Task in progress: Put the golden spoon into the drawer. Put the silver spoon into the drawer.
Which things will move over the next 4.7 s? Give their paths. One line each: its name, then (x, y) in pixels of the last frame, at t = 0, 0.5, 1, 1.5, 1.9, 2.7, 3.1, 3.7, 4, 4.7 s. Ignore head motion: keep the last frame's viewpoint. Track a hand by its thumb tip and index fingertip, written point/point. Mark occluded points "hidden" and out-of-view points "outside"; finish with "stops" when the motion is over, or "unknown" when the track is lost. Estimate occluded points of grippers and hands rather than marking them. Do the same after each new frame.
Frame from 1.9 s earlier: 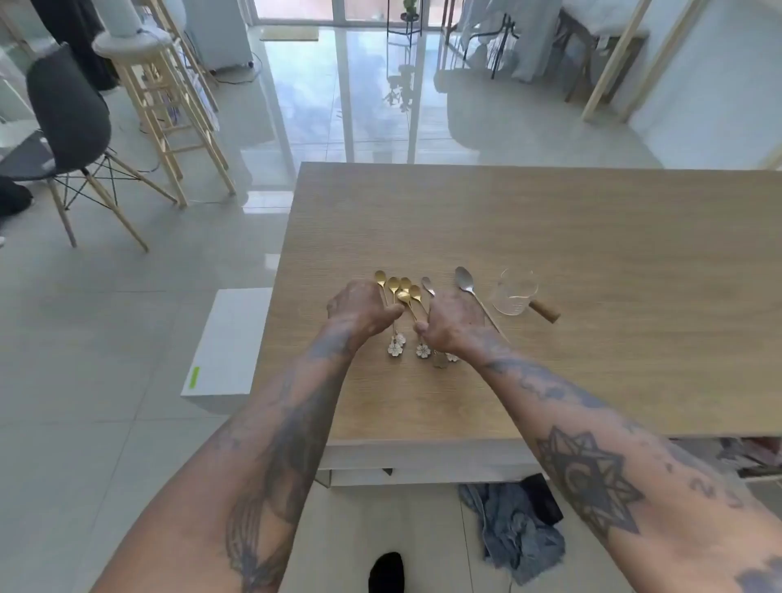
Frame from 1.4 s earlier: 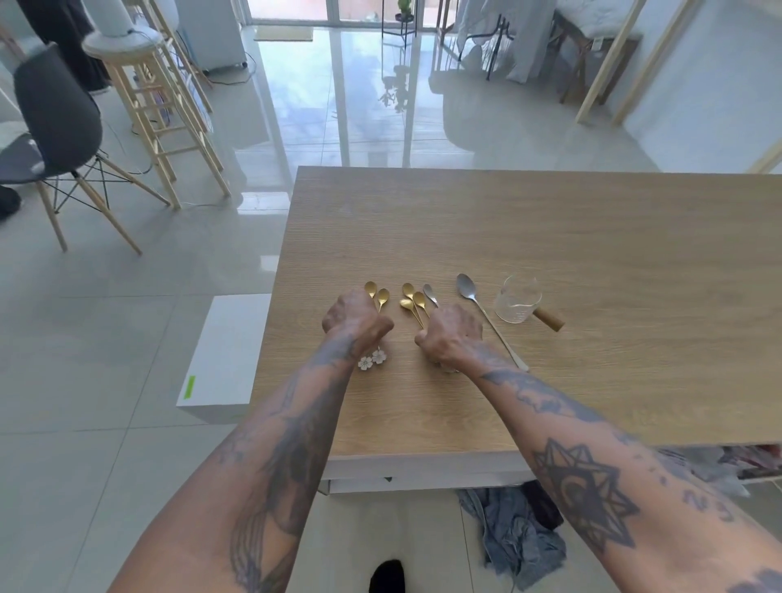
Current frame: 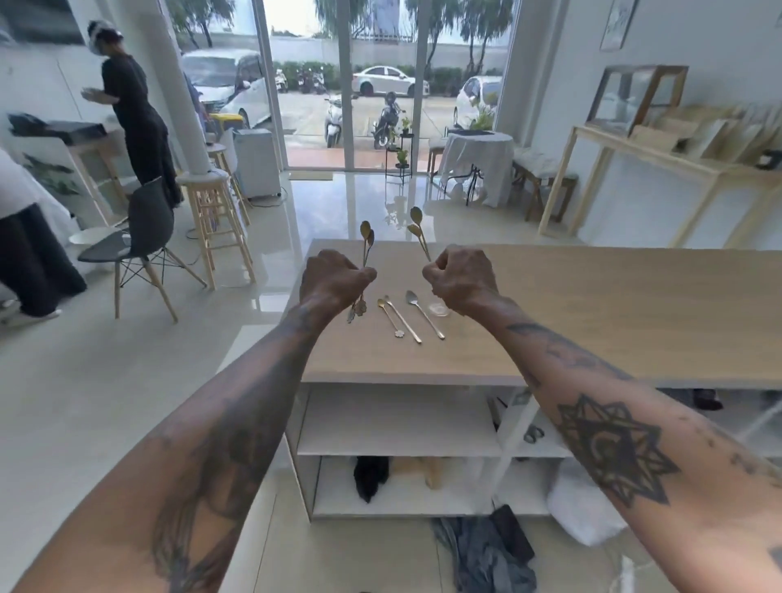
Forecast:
pair of golden flower spoons: (363, 269) (318, 427) (329, 454) (326, 418) stops
pair of golden flower spoons: (428, 254) (374, 412) (363, 450) (349, 418) stops
single golden flower spoon: (390, 318) (390, 318) (390, 318) (390, 318) (390, 318) (390, 318) (390, 318) (390, 318) (388, 327) (367, 321)
left hand: (371, 272)/(362, 287) (326, 426)/(317, 446) (329, 454)/(321, 467) (330, 419)/(322, 424) (324, 421)/(317, 427) (302, 377)/(294, 396) (348, 303)/(346, 317) (381, 317)/(378, 323) (392, 316)/(382, 321) (370, 318)/(367, 327)
right hand: (431, 267)/(435, 279) (376, 417)/(382, 434) (368, 455)/(372, 466) (352, 419)/(353, 429) (357, 416)/(360, 428) (496, 371)/(496, 389) (494, 297)/(498, 309) (405, 319)/(426, 317) (406, 318)/(424, 317) (418, 327)/(423, 328)

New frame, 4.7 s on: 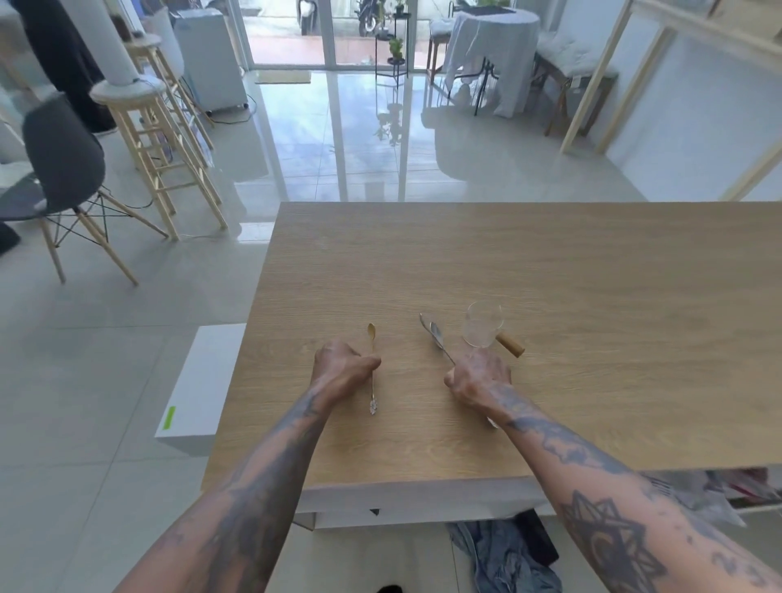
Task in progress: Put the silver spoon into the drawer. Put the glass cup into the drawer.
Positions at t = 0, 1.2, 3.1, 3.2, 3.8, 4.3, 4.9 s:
single golden flower spoon: (373, 368) hidden (379, 466) (385, 476) stops
long silver spoon and fork: (457, 367) outside (401, 453) (408, 462) stops
left hand: (377, 361)/(372, 374) (556, 571)/(523, 558) (364, 435)/(350, 431) (362, 447)/(352, 440) (346, 570)/outside (343, 525)/(325, 503) (439, 320)/(432, 315)
right hand: (452, 368)/(459, 367) outside (406, 442)/(412, 454) (412, 446)/(419, 459) (513, 545)/(529, 587) (723, 530)/(706, 530) (535, 363)/(540, 345)

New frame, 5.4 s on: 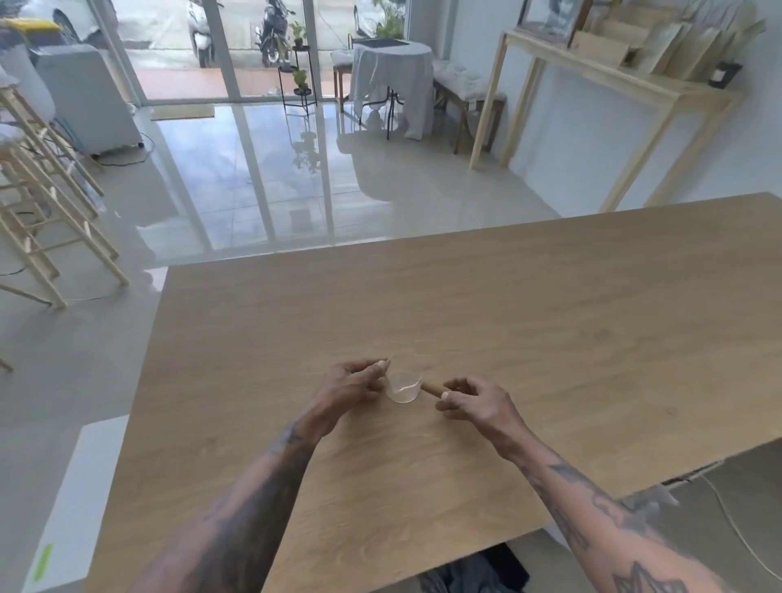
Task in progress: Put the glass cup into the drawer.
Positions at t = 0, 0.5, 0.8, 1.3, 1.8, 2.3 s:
glass cup with wooden handle: (404, 380) (404, 373) (425, 466) outside outside (381, 493)
left hand: (385, 366)/(392, 366) (381, 359)/(385, 356) (395, 473)/(394, 447) outside outside (371, 500)/(366, 494)
right hand: (444, 399)/(443, 391) (460, 383)/(457, 372) (518, 487)/(502, 458) outside outside/(445, 583) (400, 494)/(402, 490)

